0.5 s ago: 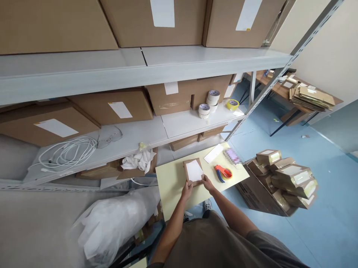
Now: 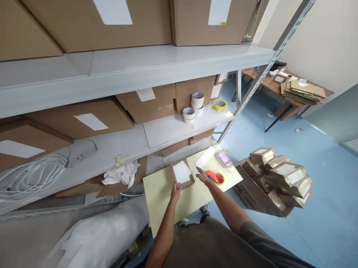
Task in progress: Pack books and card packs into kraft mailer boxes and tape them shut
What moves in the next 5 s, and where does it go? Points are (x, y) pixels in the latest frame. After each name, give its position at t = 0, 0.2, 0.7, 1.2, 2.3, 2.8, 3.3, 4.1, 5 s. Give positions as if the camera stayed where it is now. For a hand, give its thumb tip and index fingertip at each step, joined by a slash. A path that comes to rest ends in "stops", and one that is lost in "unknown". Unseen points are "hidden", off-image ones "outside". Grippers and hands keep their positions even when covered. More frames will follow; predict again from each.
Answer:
white shipping label: (201, 162) (201, 162) (201, 158) (198, 161) (198, 161) (199, 163) (199, 163) (198, 171) (190, 163)
white shipping label: (209, 153) (209, 153) (208, 153) (204, 158) (205, 162) (209, 162) (215, 159) hidden (197, 165)
left hand: (181, 186)/(178, 180) (178, 184)/(172, 178) (202, 166)/(202, 162) (195, 164)/(198, 162) (198, 162)/(198, 156) (206, 158)/(204, 159) (206, 157)/(204, 157) unknown
right hand: (198, 174)/(197, 166) (206, 165)/(205, 158) (207, 167)/(203, 159) (207, 159)/(205, 152) (207, 157)/(205, 157) (212, 157)/(213, 157) (220, 153)/(222, 154) (199, 164)/(195, 159) (207, 172)/(206, 173)

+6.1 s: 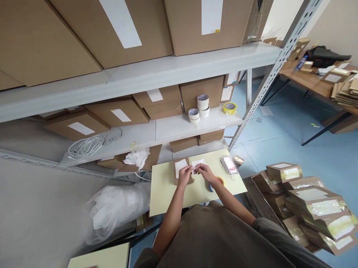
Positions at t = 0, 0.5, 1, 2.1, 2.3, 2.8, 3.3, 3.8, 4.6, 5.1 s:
small taped kraft mailer box: (181, 169) (181, 169) (181, 169) (181, 169) (181, 169) (181, 169) (181, 169) (181, 169) (183, 170) (175, 172)
white shipping label: (193, 170) (192, 171) (163, 172) (118, 185) (131, 185) (168, 170) (186, 171) (186, 171) (182, 170) (164, 170)
left hand: (193, 166)/(194, 167) (193, 169)/(194, 172) (155, 174)/(159, 176) (116, 189)/(122, 188) (132, 183)/(135, 183) (165, 178)/(165, 178) (182, 178)/(182, 179) (183, 179)/(183, 179) (184, 179)/(185, 171) (168, 178)/(166, 171)
right hand: (195, 168)/(196, 170) (193, 169)/(195, 171) (187, 167)/(191, 170) (136, 167)/(140, 167) (135, 177)/(138, 181) (171, 176)/(174, 177) (189, 176)/(192, 175) (191, 178)/(192, 176) (187, 183)/(187, 176) (174, 179)/(178, 175)

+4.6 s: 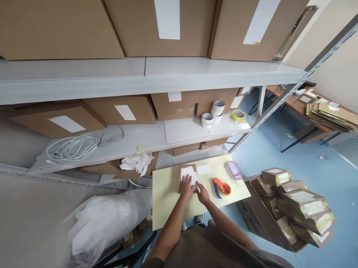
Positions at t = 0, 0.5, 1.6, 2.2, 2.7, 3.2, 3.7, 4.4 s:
small taped kraft mailer box: (189, 176) (179, 178) (242, 179) (265, 182) (261, 189) stops
white shipping label: (190, 176) (171, 176) hidden hidden hidden hidden hidden hidden
left hand: (192, 186)/(192, 176) (176, 185)/(172, 177) (251, 195)/(246, 177) (288, 195)/(278, 183) (271, 176)/(264, 169) (251, 171)/(246, 165) (205, 171)/(203, 166) (210, 197)/(207, 191)
right hand: (196, 189)/(195, 182) (184, 186)/(185, 182) (257, 202)/(259, 196) (303, 200)/(301, 193) (302, 187)/(298, 183) (269, 171)/(265, 166) (221, 169)/(219, 163) unknown

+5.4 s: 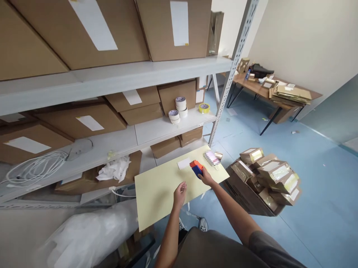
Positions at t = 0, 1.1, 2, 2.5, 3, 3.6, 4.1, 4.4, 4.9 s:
orange and blue tape dispenser: (197, 168) (164, 166) (168, 151) (160, 134) (158, 129) (163, 130) stops
left hand: (187, 185)/(186, 182) (145, 160)/(150, 163) (142, 145)/(148, 145) (148, 153)/(131, 148) (137, 167)/(139, 173) (147, 175)/(148, 174) (150, 193)/(151, 190) (134, 220)/(135, 217) outside
right hand: (199, 174)/(199, 171) (162, 173)/(164, 168) (169, 154)/(171, 153) (163, 138)/(163, 135) (160, 133)/(160, 129) (172, 150)/(170, 143) (173, 164)/(171, 158) (159, 181)/(155, 172) outside/(101, 256)

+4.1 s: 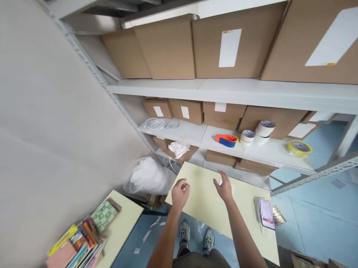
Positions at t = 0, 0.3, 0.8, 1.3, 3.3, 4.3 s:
small pink book: (62, 255) (62, 255) (62, 255) (62, 255) outside (124, 207)
left hand: (185, 186)/(187, 185) (167, 193)/(169, 191) (104, 236)/(109, 232) outside outside (107, 221)/(116, 209)
right hand: (215, 179)/(217, 171) (196, 183)/(198, 173) (143, 206)/(145, 193) (100, 233)/(98, 219) outside (124, 218)/(127, 208)

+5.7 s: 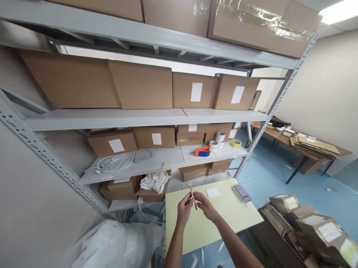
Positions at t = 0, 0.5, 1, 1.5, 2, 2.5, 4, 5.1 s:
orange and blue tape dispenser: (202, 152) (202, 152) (202, 152) (202, 152) (202, 152) (202, 152) (202, 152) (204, 171)
small pink book: (193, 197) (196, 189) (202, 181) (204, 182) (198, 200) (194, 202) (173, 202) (173, 202)
left hand: (194, 199)/(192, 192) (191, 192)/(191, 186) (205, 187)/(203, 184) (201, 185)/(199, 181) (194, 203)/(192, 200) (196, 213)/(193, 208) (208, 178)/(207, 179) (193, 193)/(190, 197)
right hand: (196, 205)/(194, 194) (203, 194)/(203, 187) (204, 193)/(202, 187) (210, 188)/(209, 184) (204, 203)/(204, 200) (198, 206)/(198, 207) (219, 169)/(217, 164) (207, 177)/(205, 173)

